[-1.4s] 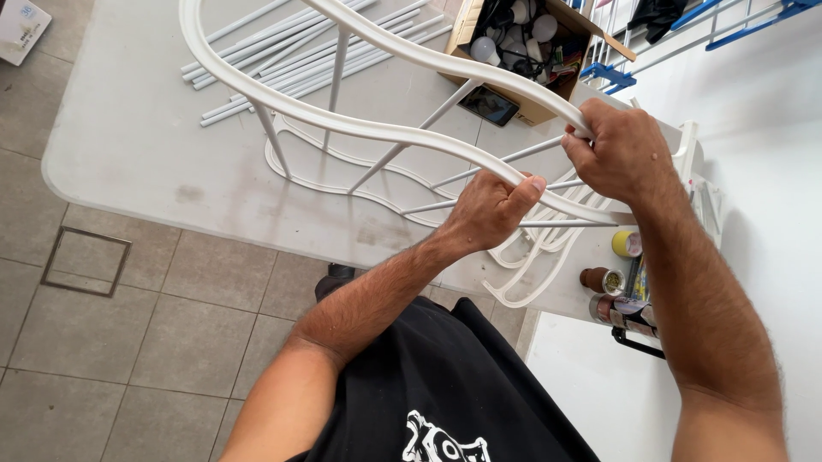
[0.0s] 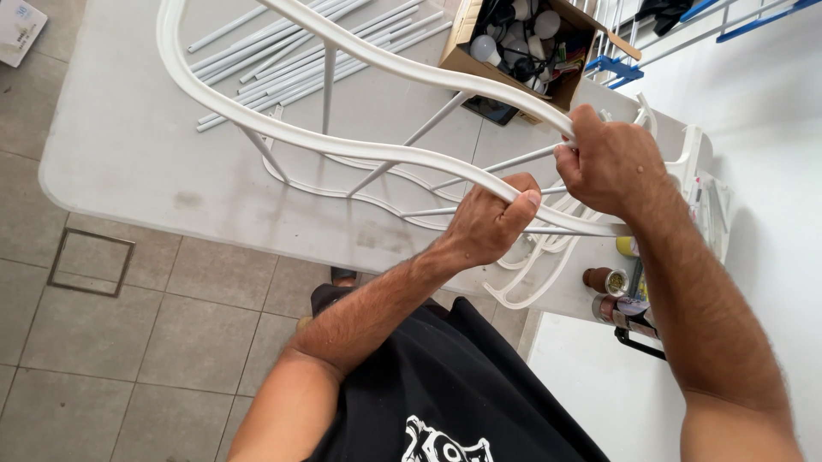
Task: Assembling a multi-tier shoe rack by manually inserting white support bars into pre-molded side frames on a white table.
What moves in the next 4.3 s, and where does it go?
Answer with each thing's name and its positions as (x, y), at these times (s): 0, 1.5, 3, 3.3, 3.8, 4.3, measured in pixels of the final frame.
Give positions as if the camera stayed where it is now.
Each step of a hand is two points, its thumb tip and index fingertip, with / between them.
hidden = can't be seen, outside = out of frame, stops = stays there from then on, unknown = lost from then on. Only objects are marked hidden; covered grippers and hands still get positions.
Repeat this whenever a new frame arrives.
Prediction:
white shoe rack section with bars: (398, 139) (415, 145) (408, 147) (410, 146) (411, 144) (403, 146)
left hand: (538, 192)/(530, 213) (531, 185)/(531, 211) (534, 197)/(514, 220) stops
right hand: (559, 150)/(577, 139) (583, 223)/(608, 218) (660, 182)/(657, 172) (669, 167)/(689, 123) (687, 158)/(644, 166) (676, 158)/(651, 140)

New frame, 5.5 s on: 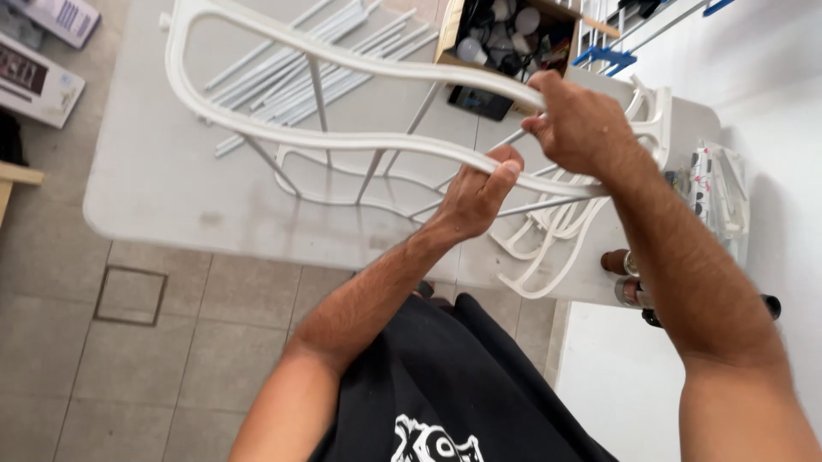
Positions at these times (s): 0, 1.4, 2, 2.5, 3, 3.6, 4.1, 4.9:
white shoe rack section with bars: (401, 135) (395, 174) (405, 215) (416, 239) (430, 219) (431, 213) (449, 209) (447, 185)
left hand: (512, 161)/(513, 180) (464, 212)/(459, 211) outside (160, 173)/(204, 169) (225, 127)/(271, 138) (226, 109)/(230, 84) (203, 183)/(256, 187) (252, 171)/(280, 175)
right hand: (523, 123)/(532, 94) (539, 218)/(535, 214) (543, 243)/(546, 244) (619, 280)/(597, 232) (573, 196)/(565, 192) (586, 158)/(573, 179) (672, 251)/(626, 215) (602, 222)/(574, 196)

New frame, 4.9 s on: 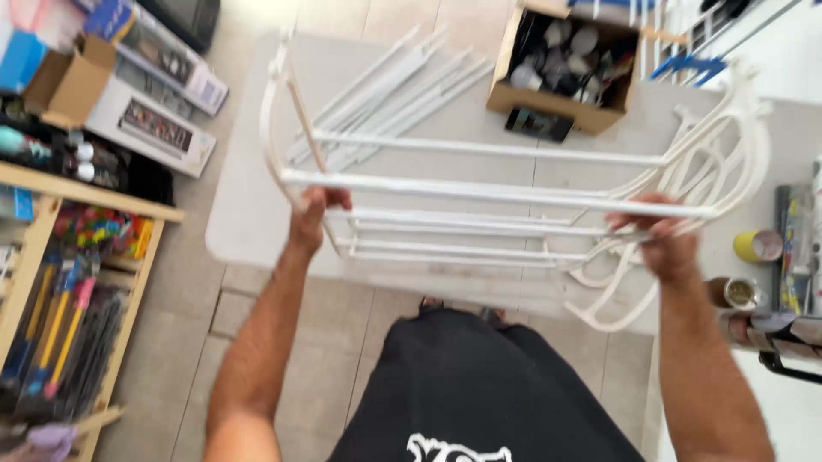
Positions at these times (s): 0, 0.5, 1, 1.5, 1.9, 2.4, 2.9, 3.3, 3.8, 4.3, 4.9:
white shoe rack section with bars: (488, 199) (507, 211) (511, 205) (503, 179) (515, 175) (535, 181) (544, 202) (545, 206) (519, 173) (539, 139) (542, 143)
left hand: (319, 194)/(343, 198) (299, 189)/(349, 195) (321, 166)/(350, 168) (303, 131)/(321, 164) (293, 91)/(332, 124) (311, 144)/(358, 154) (273, 124)/(327, 147) (319, 133)/(349, 150) (331, 235)/(354, 256) (274, 199)/(325, 204) (252, 225)/(261, 185)
right hand: (659, 228)/(630, 204) (746, 229)/(684, 234) (757, 216)/(710, 227) (783, 178)/(719, 167) (702, 174)/(695, 176) (731, 201)/(694, 203) (748, 224)/(735, 204) (793, 205)/(745, 195) (653, 280)/(631, 288) (731, 243)/(702, 238) (807, 260)/(775, 234)

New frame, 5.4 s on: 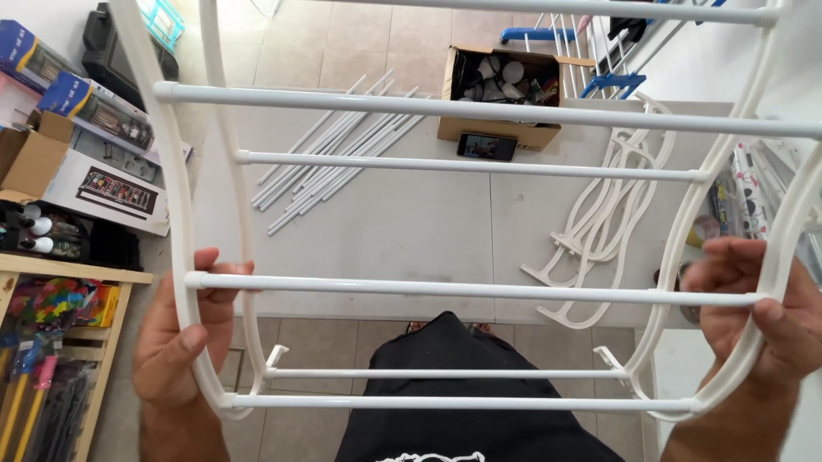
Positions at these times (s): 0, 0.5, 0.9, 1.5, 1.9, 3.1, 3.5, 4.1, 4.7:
white shoe rack section with bars: (473, 157) (466, 162) (477, 164) (465, 162) (456, 160) (475, 110) (466, 108) (487, 102) (471, 58)
left hand: (194, 334)/(210, 254) (155, 254)/(236, 289) (188, 247)/(253, 281) (257, 354)/(286, 370) (279, 368)/(301, 381) (210, 237)/(274, 262) (248, 268)/(251, 293) (233, 245)/(258, 266) (217, 211)/(271, 208)
right hand: (765, 304)/(736, 246) (747, 277)/(736, 284) (779, 259)/(747, 284) (700, 293)/(664, 287) (637, 342)/(611, 344) outside/(817, 199) outside (810, 225)/(707, 235) (670, 167)/(652, 185)

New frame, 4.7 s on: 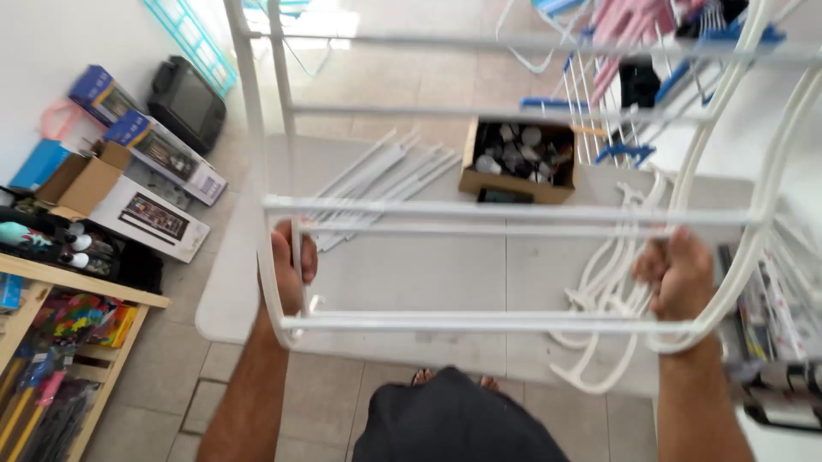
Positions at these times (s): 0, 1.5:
white shoe rack section with bars: (501, 122) (133, 272)
left hand: (271, 233)/(313, 236) outside
right hand: (680, 227)/(663, 244) (329, 211)/(328, 245)

